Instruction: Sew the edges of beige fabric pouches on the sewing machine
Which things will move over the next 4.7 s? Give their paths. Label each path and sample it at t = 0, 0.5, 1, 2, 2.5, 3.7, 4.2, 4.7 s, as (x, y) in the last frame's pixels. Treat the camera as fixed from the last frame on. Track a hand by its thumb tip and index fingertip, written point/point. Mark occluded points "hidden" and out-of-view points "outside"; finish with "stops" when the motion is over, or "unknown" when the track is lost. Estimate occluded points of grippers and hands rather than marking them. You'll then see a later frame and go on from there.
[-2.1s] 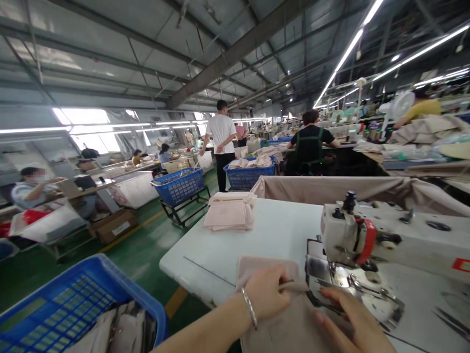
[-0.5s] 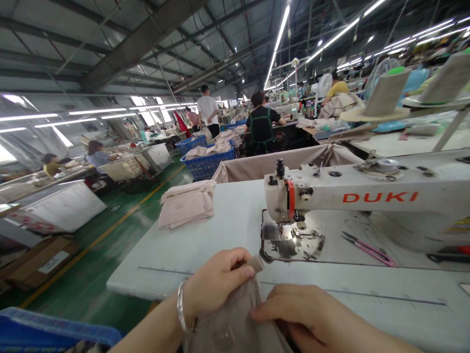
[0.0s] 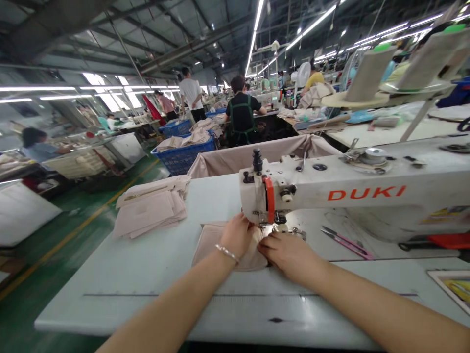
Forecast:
beige fabric pouch: (229, 247) (231, 245) (233, 249) (234, 245) (232, 239) (233, 233) (233, 233) (231, 224)
left hand: (257, 226)/(258, 225) (259, 244)/(268, 235) (260, 247)/(271, 236) (259, 256)/(271, 246) (260, 255)/(271, 246) (265, 253)/(270, 255) (263, 258)/(270, 254) (262, 243)/(267, 242)
right hand: (268, 253)/(259, 251) (270, 258)/(261, 254) (275, 261)/(264, 257) (279, 255)/(278, 257) (275, 272)/(265, 271) (284, 265)/(269, 261) (285, 266)/(266, 256) (281, 258)/(266, 245)

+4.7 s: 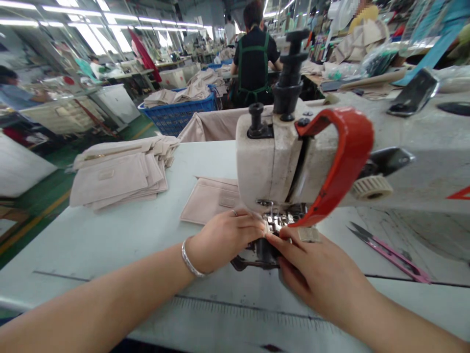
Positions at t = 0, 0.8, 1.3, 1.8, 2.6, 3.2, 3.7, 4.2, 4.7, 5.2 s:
beige fabric pouch: (222, 207) (222, 201) (215, 229) (221, 279) (236, 270) (238, 270) (237, 261) stops
left hand: (263, 238)/(269, 236) (255, 219)/(263, 222) (240, 232)/(265, 227) (256, 247)/(264, 249) (209, 243)/(225, 242) (247, 326)/(283, 296) (261, 324)/(273, 314) (258, 329)/(276, 330) (261, 330)/(278, 335) (267, 341)/(281, 341)
right hand: (285, 259)/(267, 238) (282, 252)/(268, 232) (281, 258)/(264, 239) (276, 274)/(257, 252) (276, 271)/(267, 267) outside outside/(268, 337) outside/(273, 337) outside/(275, 346) outside/(276, 341)

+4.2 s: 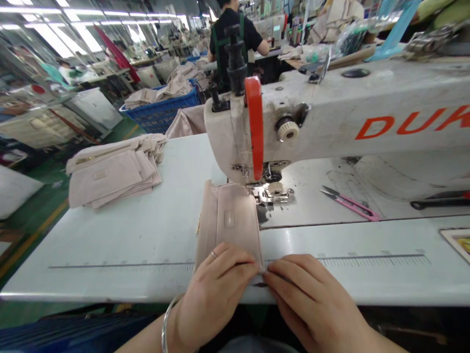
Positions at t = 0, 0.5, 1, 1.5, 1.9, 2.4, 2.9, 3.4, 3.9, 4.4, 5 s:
beige fabric pouch: (229, 230) (228, 231) (228, 231) (226, 215) (227, 203) (224, 187) (221, 175) (217, 179) (217, 227) (215, 228) (215, 215)
left hand: (249, 273)/(263, 272) (251, 274)/(264, 274) (256, 278)/(267, 279) (255, 251)/(263, 256) (249, 235)/(258, 235) (247, 212)/(255, 213) (245, 194)/(253, 196) (241, 196)/(247, 197) (240, 225)/(257, 208) (253, 252)/(260, 231) (250, 231)/(259, 217)
right hand: (280, 290)/(261, 276) (281, 295)/(262, 282) (281, 287)/(263, 279) (272, 265)/(256, 256) (269, 250)/(253, 241) (265, 229)/(251, 217) (262, 220)/(253, 210) (264, 222)/(252, 214) (262, 236)/(249, 227) (269, 234)/(253, 228) (274, 224)/(258, 216)

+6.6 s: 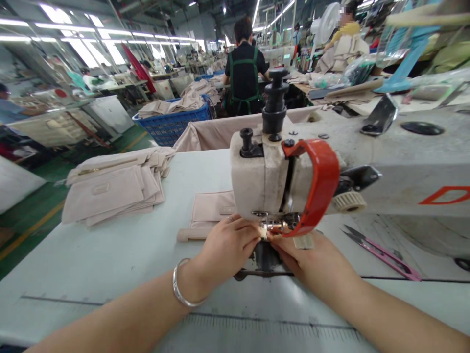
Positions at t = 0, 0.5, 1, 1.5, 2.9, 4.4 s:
beige fabric pouch: (222, 217) (222, 217) (221, 217) (213, 221) hidden hidden
beige fabric pouch: (104, 191) (104, 191) (104, 191) (104, 191) (69, 194) hidden
left hand: (262, 236)/(265, 236) (261, 234)/(263, 236) (260, 232)/(264, 233) (255, 233)/(264, 235) (146, 201)/(142, 194) outside/(219, 321)

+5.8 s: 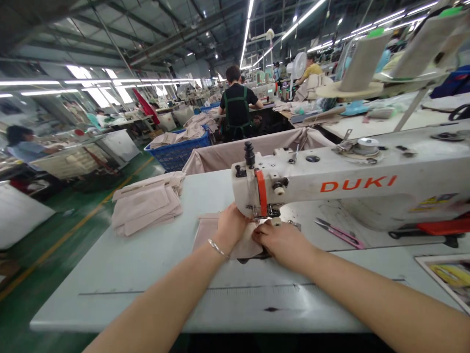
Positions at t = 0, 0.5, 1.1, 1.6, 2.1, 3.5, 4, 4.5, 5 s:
beige fabric pouch: (228, 238) (229, 245) (229, 244) (227, 243) (227, 242) (230, 229) (228, 230) (229, 229) (229, 224)
right hand: (265, 242)/(255, 243) (268, 254)/(256, 248) (271, 256)/(258, 252) (294, 247)/(275, 246) (273, 271)/(266, 272) (277, 256)/(265, 253) (276, 259)/(259, 250) (274, 261)/(259, 253) (276, 258)/(261, 249)

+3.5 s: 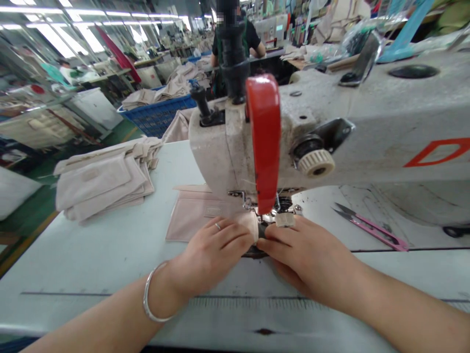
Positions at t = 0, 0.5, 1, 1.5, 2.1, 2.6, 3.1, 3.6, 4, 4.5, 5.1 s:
beige fabric pouch: (211, 217) (210, 217) (211, 216) (211, 209) (213, 211) (211, 209) (211, 209) (209, 199) (209, 197) (208, 200) (203, 250)
left hand: (245, 245)/(255, 244) (240, 236)/(252, 227) (249, 243)/(258, 235) (250, 236)/(257, 228) (251, 240)/(254, 238) (253, 236)/(257, 238) (250, 235)/(257, 234) (249, 221)/(256, 220) (246, 212)/(253, 211) (245, 211)/(251, 210) (238, 222)/(249, 227)
right hand: (275, 254)/(260, 248) (274, 258)/(251, 245) (272, 261)/(251, 250) (274, 256)/(255, 242) (276, 256)/(258, 243) (277, 253)/(259, 242) (277, 258)/(256, 241) (270, 249)/(259, 232) (267, 243)/(258, 226) (267, 242)/(256, 224) (252, 264)/(236, 234)

